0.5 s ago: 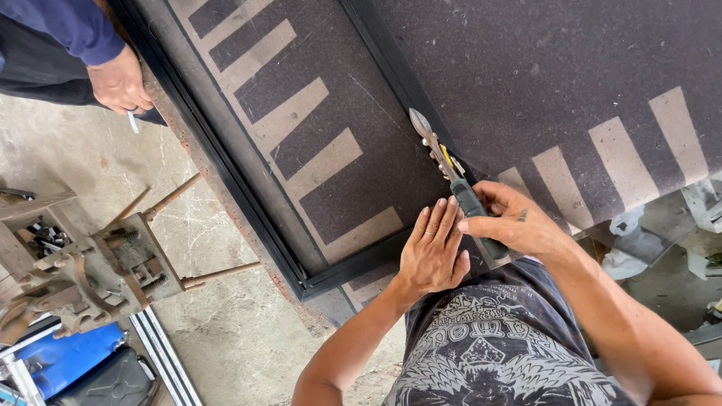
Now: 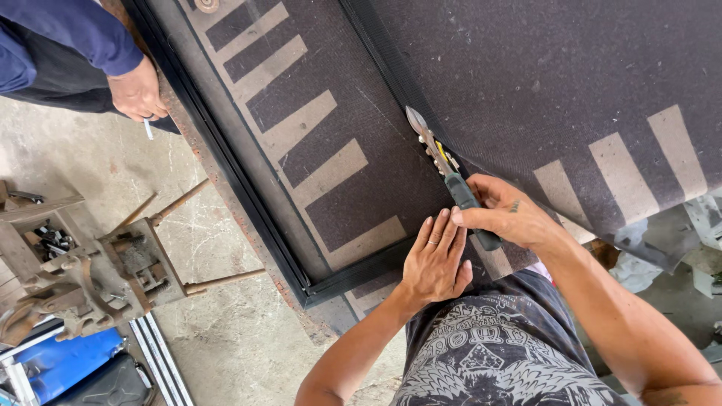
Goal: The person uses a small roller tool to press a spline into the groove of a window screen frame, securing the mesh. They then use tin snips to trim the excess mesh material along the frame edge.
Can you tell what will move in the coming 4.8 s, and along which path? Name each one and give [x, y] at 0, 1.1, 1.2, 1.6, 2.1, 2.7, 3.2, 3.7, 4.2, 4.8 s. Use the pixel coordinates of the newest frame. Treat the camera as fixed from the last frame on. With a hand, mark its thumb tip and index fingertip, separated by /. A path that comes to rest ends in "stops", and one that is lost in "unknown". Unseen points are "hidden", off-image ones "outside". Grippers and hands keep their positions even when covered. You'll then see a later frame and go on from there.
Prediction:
green-handled tin snips: [450, 175] [442, 158] [442, 158] [435, 147] [434, 139] [430, 136] [427, 137] [439, 139] [500, 133] [510, 152]
left hand: [466, 260]/[459, 219] [467, 261]/[460, 218] [467, 261]/[459, 219] [466, 262]/[460, 219] [467, 263]/[460, 220] [468, 263]/[461, 219] [470, 266]/[462, 223] [473, 267]/[465, 227] [463, 271]/[455, 245] [375, 350]/[369, 334]
right hand: [456, 214]/[455, 200] [450, 197]/[447, 179] [448, 197]/[445, 179] [445, 186]/[443, 171] [444, 178]/[443, 165] [432, 171]/[432, 156] [427, 164]/[429, 152] [440, 162]/[438, 149] [488, 183]/[505, 139] [499, 208]/[515, 178]

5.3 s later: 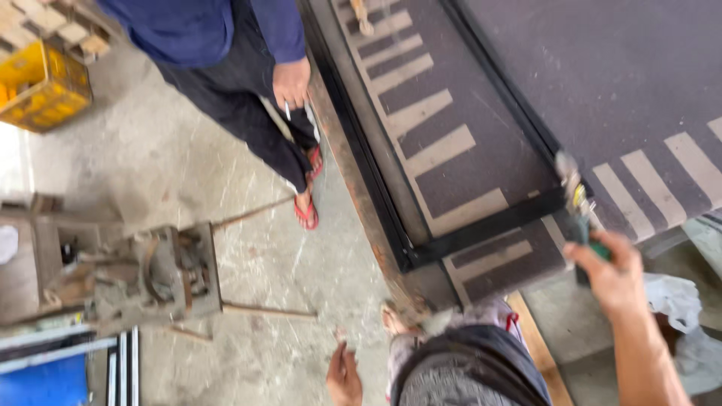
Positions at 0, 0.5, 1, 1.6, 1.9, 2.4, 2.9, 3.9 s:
green-handled tin snips: [579, 214] [529, 156] [629, 89] [610, 78] stops
wooden-handled spline roller: [359, 9] [359, 9] [359, 9] [359, 9] [359, 9] outside outside outside
left hand: [349, 347]/[344, 335] [332, 332]/[333, 327] [304, 265]/[306, 261] [303, 73]/[303, 65] outside outside outside outside
right hand: [572, 249]/[585, 239] [516, 200]/[532, 186] [602, 136]/[614, 132] [458, 94]/[470, 84] [350, 20]/[362, 2] outside [525, 1]/outside [345, 150]/[345, 151]

